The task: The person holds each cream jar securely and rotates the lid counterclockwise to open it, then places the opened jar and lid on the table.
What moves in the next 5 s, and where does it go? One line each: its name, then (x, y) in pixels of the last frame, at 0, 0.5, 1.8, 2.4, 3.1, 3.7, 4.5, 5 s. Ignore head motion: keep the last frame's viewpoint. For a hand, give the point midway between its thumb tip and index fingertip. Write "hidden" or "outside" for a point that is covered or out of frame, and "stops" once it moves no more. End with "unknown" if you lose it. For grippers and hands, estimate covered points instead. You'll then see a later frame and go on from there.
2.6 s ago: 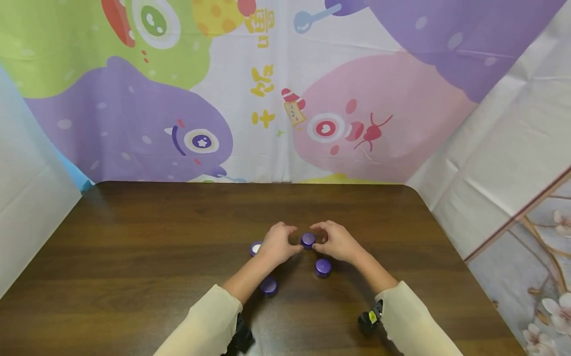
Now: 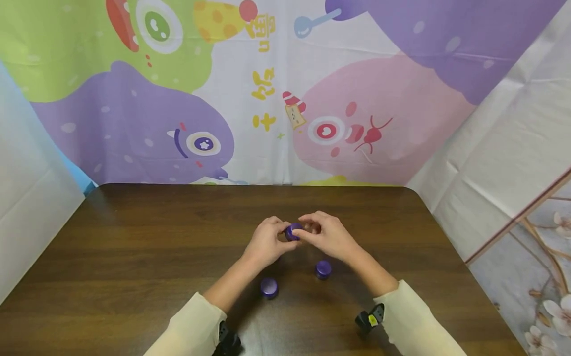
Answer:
small purple cream jar: (291, 234) (292, 236) (292, 243) (292, 244) (292, 244) (290, 244) (285, 246) (281, 248)
purple jar lid: (294, 230) (296, 233) (296, 239) (297, 239) (295, 239) (293, 239) (289, 240) (285, 242)
left hand: (293, 233) (293, 235) (295, 242) (295, 242) (293, 242) (290, 242) (286, 244) (282, 245)
right hand: (293, 226) (291, 229) (290, 236) (290, 236) (289, 237) (286, 237) (282, 239) (278, 240)

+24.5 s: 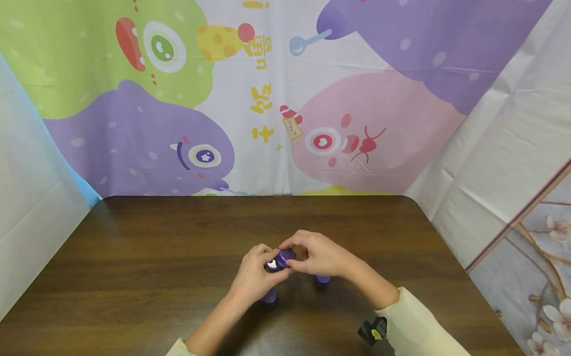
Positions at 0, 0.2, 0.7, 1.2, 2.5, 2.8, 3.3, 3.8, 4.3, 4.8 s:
small purple cream jar: (282, 261) (283, 260) (282, 260) (282, 261) (283, 263) (282, 262) (282, 261) (284, 257) (293, 254) (300, 253)
purple jar lid: (287, 256) (287, 255) (286, 254) (287, 256) (289, 258) (287, 257) (289, 257) (303, 250) (315, 247) (317, 251)
left hand: (284, 256) (284, 257) (283, 258) (283, 257) (283, 260) (285, 257) (284, 257) (284, 254) (293, 253) (298, 252)
right hand: (282, 253) (281, 253) (280, 253) (280, 253) (279, 257) (282, 254) (285, 254) (299, 247) (310, 244) (312, 246)

